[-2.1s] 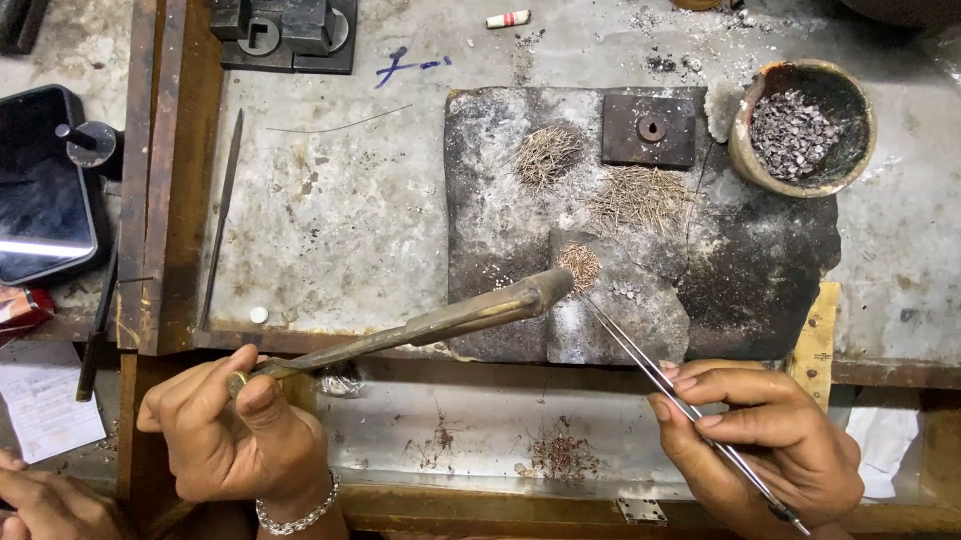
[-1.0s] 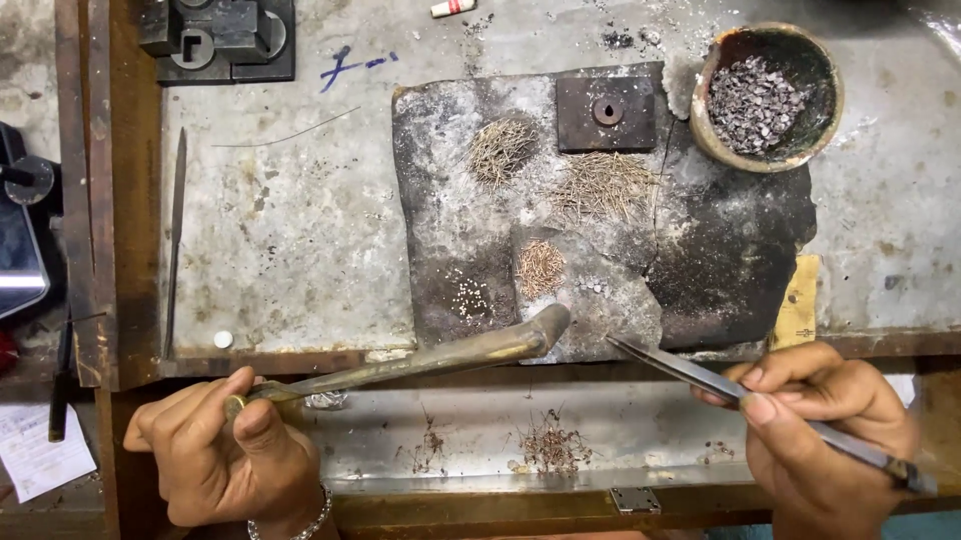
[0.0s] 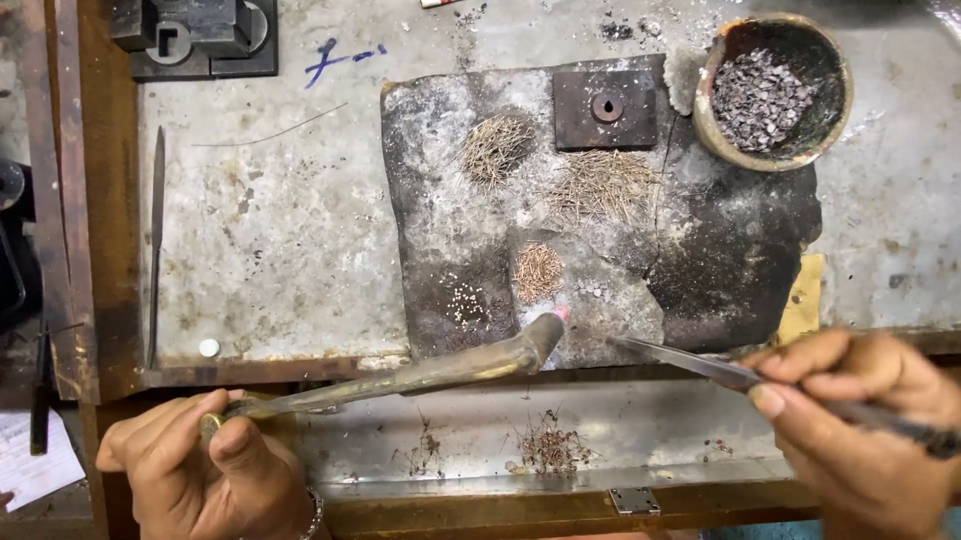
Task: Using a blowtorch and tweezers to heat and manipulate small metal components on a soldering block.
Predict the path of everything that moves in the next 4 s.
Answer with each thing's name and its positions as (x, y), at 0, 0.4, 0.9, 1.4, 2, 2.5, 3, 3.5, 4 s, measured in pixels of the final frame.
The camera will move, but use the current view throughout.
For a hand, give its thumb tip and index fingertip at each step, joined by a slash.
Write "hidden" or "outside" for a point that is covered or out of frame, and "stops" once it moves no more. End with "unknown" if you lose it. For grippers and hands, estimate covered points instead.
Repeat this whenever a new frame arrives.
brass blowtorch: (393, 380) (408, 393) (410, 399) (406, 398) (410, 400) (424, 394) (427, 391) (427, 392) (398, 386)
long steel tweezers: (781, 391) (733, 418) (732, 417) (727, 416) (723, 418) (731, 421) (734, 422) (736, 424) (720, 415)
left hand: (226, 416)/(214, 407) (244, 422)/(242, 405) (237, 427)/(241, 408) (231, 425)/(234, 403) (239, 420)/(242, 402) (263, 413)/(261, 397) (265, 408)/(261, 396) (263, 411)/(261, 398) (233, 411)/(237, 394)
right hand: (767, 424)/(810, 393) (728, 433)/(764, 431) (736, 439)/(765, 431) (735, 438)/(764, 434) (734, 444)/(761, 434) (731, 444)/(761, 435) stops

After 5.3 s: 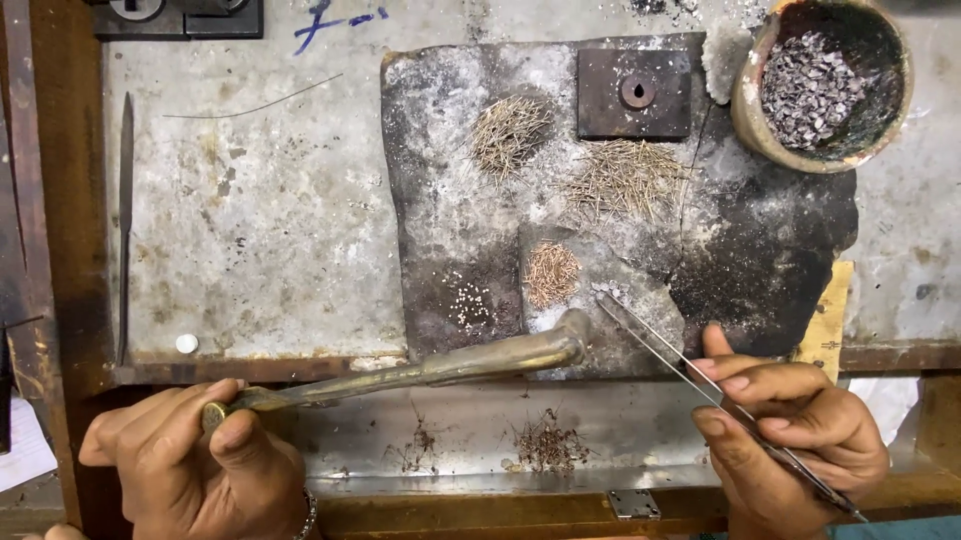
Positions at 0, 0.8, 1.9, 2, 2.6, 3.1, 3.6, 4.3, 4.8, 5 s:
brass blowtorch: (402, 375) (446, 390) (427, 391) (426, 392) (409, 374) (407, 373) (404, 374) (401, 364) (396, 354) (396, 354)
long steel tweezers: (733, 408) (706, 460) (760, 427) (761, 429) (735, 445) (761, 445) (773, 437) (789, 429) (797, 432) (798, 432)
left hand: (227, 417)/(223, 396) (276, 412)/(264, 392) (246, 410)/(242, 388) (244, 412)/(238, 390) (229, 413)/(228, 396) (228, 414)/(229, 396) (222, 418)/(217, 403) (207, 416)/(211, 401) stops
right hand: (710, 422)/(764, 437) (733, 538)/(720, 493) (739, 445)/(798, 441) (744, 445)/(802, 443) (748, 470)/(793, 472) (820, 488)/(784, 444) (750, 453)/(794, 444) (777, 423)/(802, 431) (769, 424)/(836, 452) (769, 421)/(835, 440)

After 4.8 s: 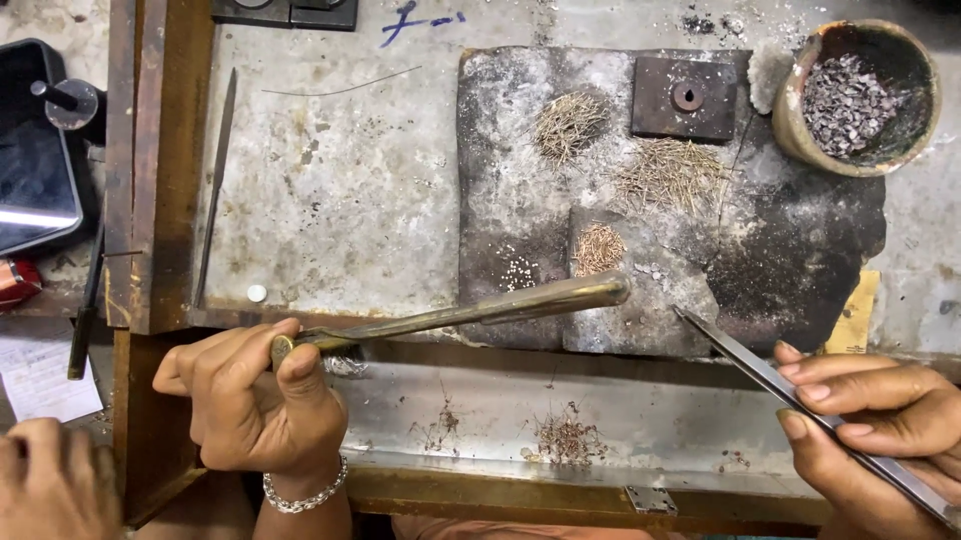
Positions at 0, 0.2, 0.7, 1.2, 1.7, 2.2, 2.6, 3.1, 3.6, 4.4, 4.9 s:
brass blowtorch: (453, 315) (454, 314) (453, 315) (446, 305) (445, 295) (427, 276) (429, 300) (462, 319) (461, 321) (463, 313) (457, 311)
long steel tweezers: (818, 420) (819, 419) (820, 415) (829, 432) (832, 438) (853, 408) (866, 411) (855, 373) (866, 351) (837, 391) (822, 396)
left hand: (297, 347)/(290, 335) (301, 346)/(294, 334) (297, 349)/(290, 333) (288, 348)/(288, 334) (295, 344)/(287, 332) (427, 424)/(472, 401) (464, 424)/(445, 415) (315, 335)/(308, 331) (316, 334)/(310, 329) (307, 330)/(304, 327) (304, 341)/(300, 328)
right hand: (791, 414)/(856, 437) (792, 410)/(855, 424) (795, 419)/(861, 418) (782, 423)/(845, 434) (779, 422)/(838, 436) (811, 391)/(865, 395) (851, 396)/(888, 409) (845, 354)/(885, 395) (853, 345)/(903, 361) (828, 404)/(852, 400) (810, 409)/(844, 408)

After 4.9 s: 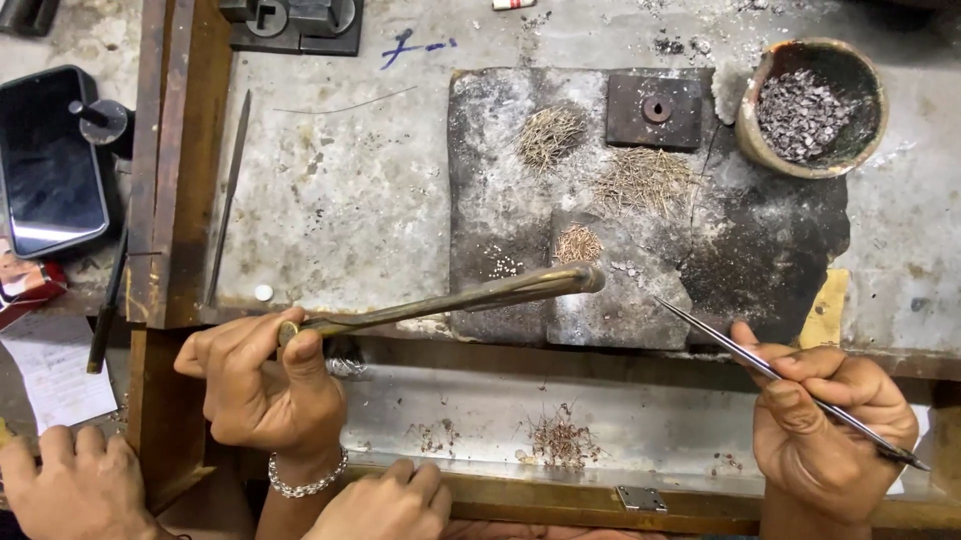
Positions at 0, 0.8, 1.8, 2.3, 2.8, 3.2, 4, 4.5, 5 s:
brass blowtorch: (443, 305) (446, 309) (468, 335) (475, 337) (472, 339) (476, 338) (452, 333) (447, 337) (473, 344)
long steel tweezers: (790, 384) (788, 390) (768, 395) (763, 395) (759, 394) (763, 395) (757, 396) (759, 401) (763, 403)
left hand: (300, 329)/(298, 320) (312, 326)/(305, 319) (328, 330)/(326, 320) (338, 334)/(331, 321) (337, 334)/(328, 321) (343, 335)/(331, 321) (319, 333)/(309, 326) (310, 338)/(300, 330) (331, 337)/(324, 324)
right hand: (780, 397)/(809, 394) (762, 402)/(796, 400) (756, 406)/(790, 401) (754, 412)/(787, 404) (751, 410)/(783, 401) (752, 412)/(782, 402) (755, 415)/(788, 407) stops

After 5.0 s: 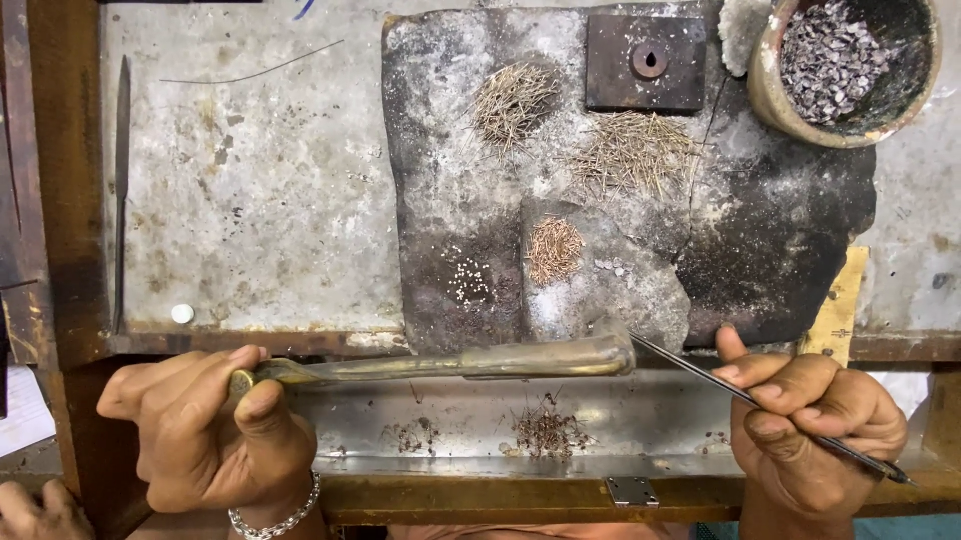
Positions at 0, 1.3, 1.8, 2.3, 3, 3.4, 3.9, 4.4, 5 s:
brass blowtorch: (438, 366) (445, 353) (446, 352) (413, 348) (407, 350) (384, 345) (402, 340) (425, 331) (417, 327)
long steel tweezers: (772, 409) (773, 412) (775, 414) (763, 406) (786, 435) (797, 427) (723, 399) (813, 432) (766, 372)
left hand: (255, 384)/(254, 358) (272, 370)/(265, 351) (271, 372)/(265, 350) (238, 380)/(235, 356) (231, 383)/(222, 364) (202, 388)/(195, 366) (223, 380)/(218, 361) (253, 362)/(253, 344) (251, 361)/(244, 344)
right hand: (766, 424)/(804, 421) (766, 427)/(801, 426) (765, 429)/(800, 427) (765, 425)/(805, 426) (772, 460)/(822, 450) (762, 436)/(823, 431) (692, 414)/(733, 418) (748, 429)/(828, 433) (746, 381)/(798, 384)

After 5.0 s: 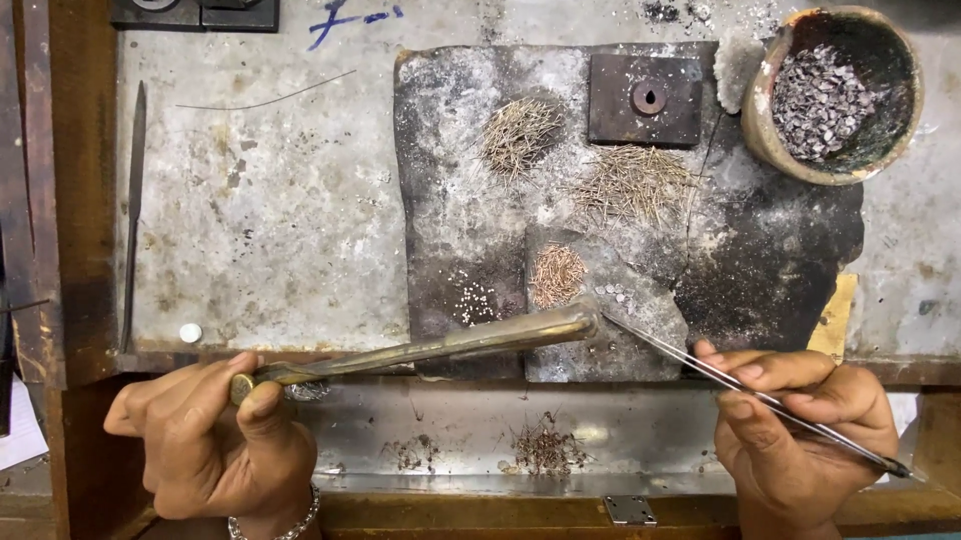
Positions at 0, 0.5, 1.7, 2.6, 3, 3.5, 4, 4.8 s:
brass blowtorch: (420, 349) (426, 351) (420, 354) (463, 384) (459, 386) (461, 385) (421, 379) (409, 374)
long steel tweezers: (758, 396) (762, 403) (742, 394) (798, 454) (804, 453) (802, 456) (772, 470) (854, 435)
left hand: (260, 384)/(252, 366) (263, 381)/(259, 363) (257, 386)/(248, 370) (304, 397)/(291, 373) (298, 395)/(288, 374) (298, 398)/(285, 374) (253, 407)/(248, 389) (236, 411)/(229, 389)
right hand: (740, 405)/(789, 408) (737, 408)/(790, 413) (709, 401)/(774, 413) (767, 454)/(836, 461) (774, 449)/(834, 458) (773, 459)/(843, 467) (757, 479)/(822, 497) (862, 441)/(906, 435)

